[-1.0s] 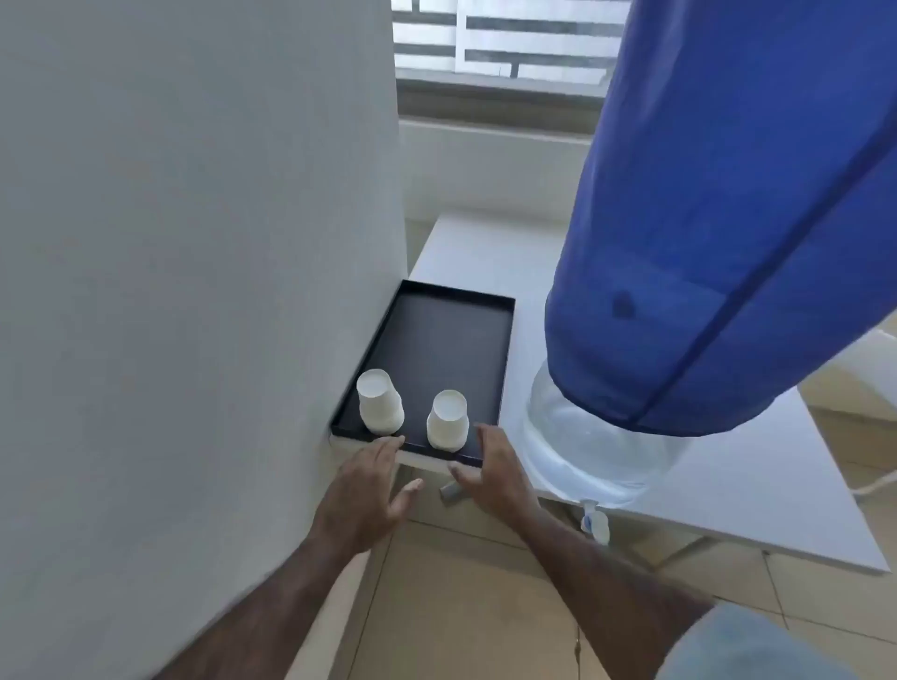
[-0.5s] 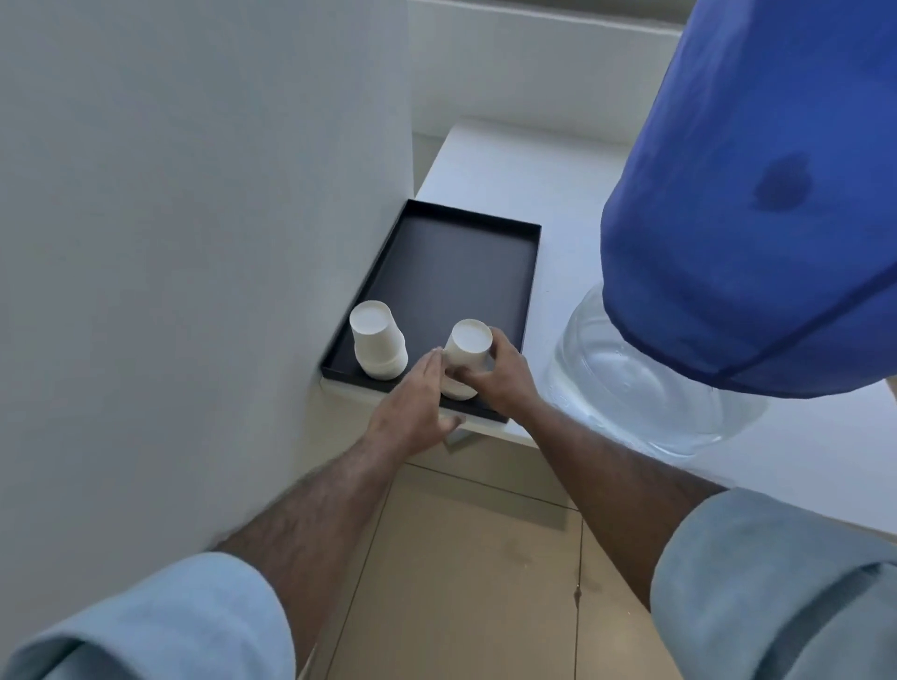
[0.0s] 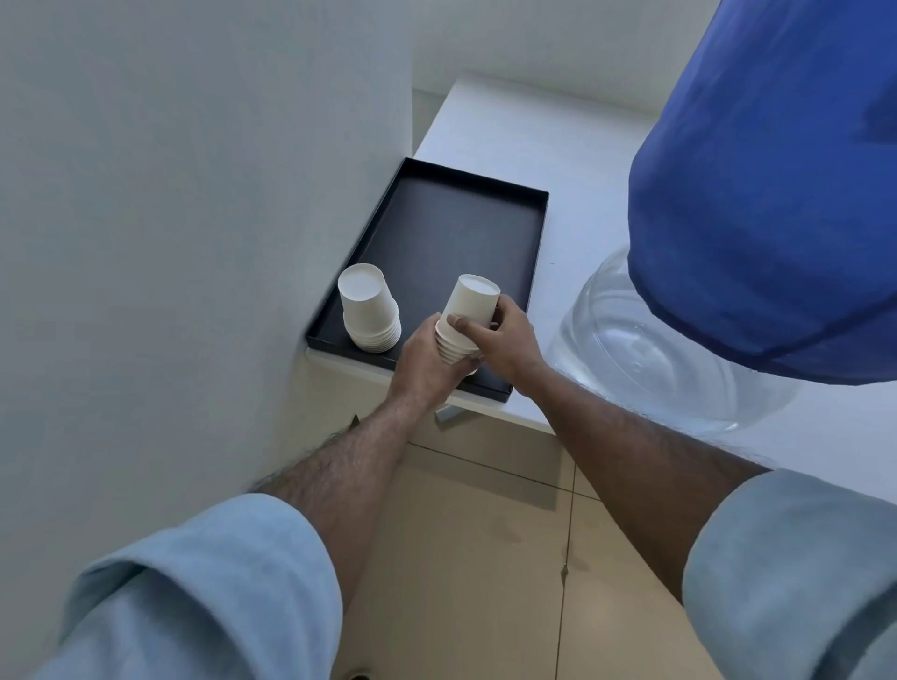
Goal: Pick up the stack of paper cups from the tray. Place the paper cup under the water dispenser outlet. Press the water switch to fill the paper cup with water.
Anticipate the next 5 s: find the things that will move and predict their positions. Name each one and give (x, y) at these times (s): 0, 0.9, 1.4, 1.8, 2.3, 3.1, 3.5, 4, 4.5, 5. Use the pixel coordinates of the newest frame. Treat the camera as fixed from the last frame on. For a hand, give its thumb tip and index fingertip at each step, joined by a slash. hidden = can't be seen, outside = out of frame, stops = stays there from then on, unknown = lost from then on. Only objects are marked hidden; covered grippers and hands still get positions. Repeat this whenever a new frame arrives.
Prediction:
white paper cup: (469, 307) (479, 311) (511, 290) (531, 396) (568, 520) (636, 508) (626, 499) stops
short stack of white paper cups: (460, 336) (460, 339) (446, 334) stops
left hand: (489, 358)/(457, 328) (488, 354)/(459, 324) (463, 360)/(428, 328) (457, 418)/(438, 388) (589, 538)/(554, 472) (658, 517)/(665, 470) (672, 480)/(659, 480) (663, 465)/(653, 473) stops
right hand: (451, 318)/(474, 303) (454, 306)/(481, 290) (486, 278)/(517, 266) (534, 375)/(546, 367) (585, 514)/(553, 509) (593, 512)/(627, 481) stops

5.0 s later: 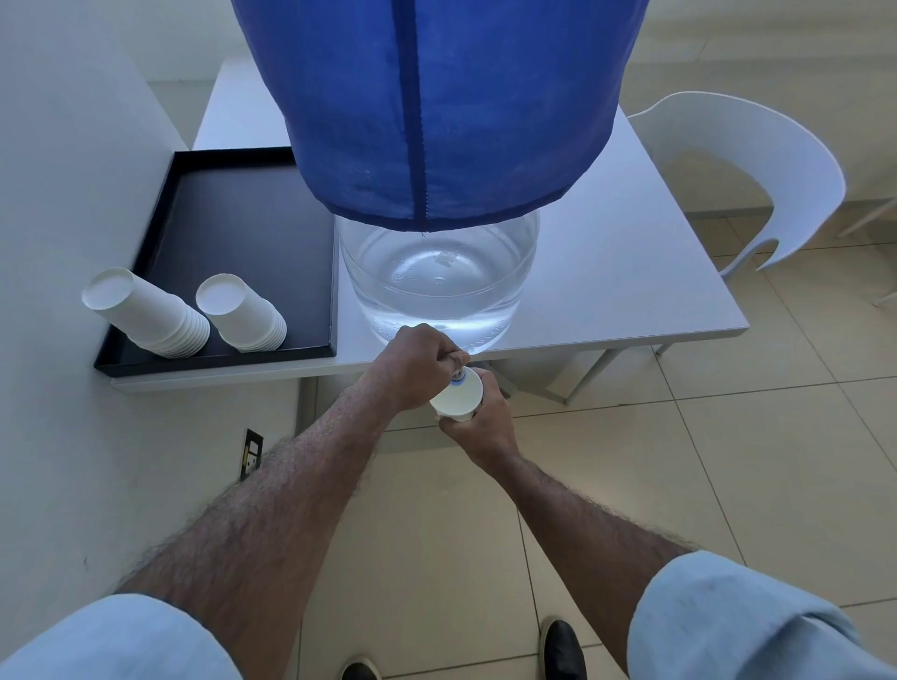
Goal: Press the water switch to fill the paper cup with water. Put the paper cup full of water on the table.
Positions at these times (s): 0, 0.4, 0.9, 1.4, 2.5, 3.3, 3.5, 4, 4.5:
white paper cup: (458, 395) (458, 398) (459, 396) (457, 397) (462, 397) (483, 412) (519, 409) (597, 330) (569, 297)
left hand: (461, 350)/(461, 366) (462, 351)/(460, 368) (462, 351)/(459, 367) (461, 352)/(460, 368) (460, 361)/(463, 371) (454, 409)/(441, 367) (434, 431)/(412, 390) (425, 446)/(401, 408) (406, 420)/(386, 386)
right hand: (439, 418)/(460, 377) (439, 421)/(461, 379) (440, 420)/(462, 378) (438, 420)/(461, 379) (441, 421)/(462, 379) (464, 435)/(488, 396) (497, 435)/(523, 395) (564, 354)/(606, 316) (543, 315)/(580, 284)

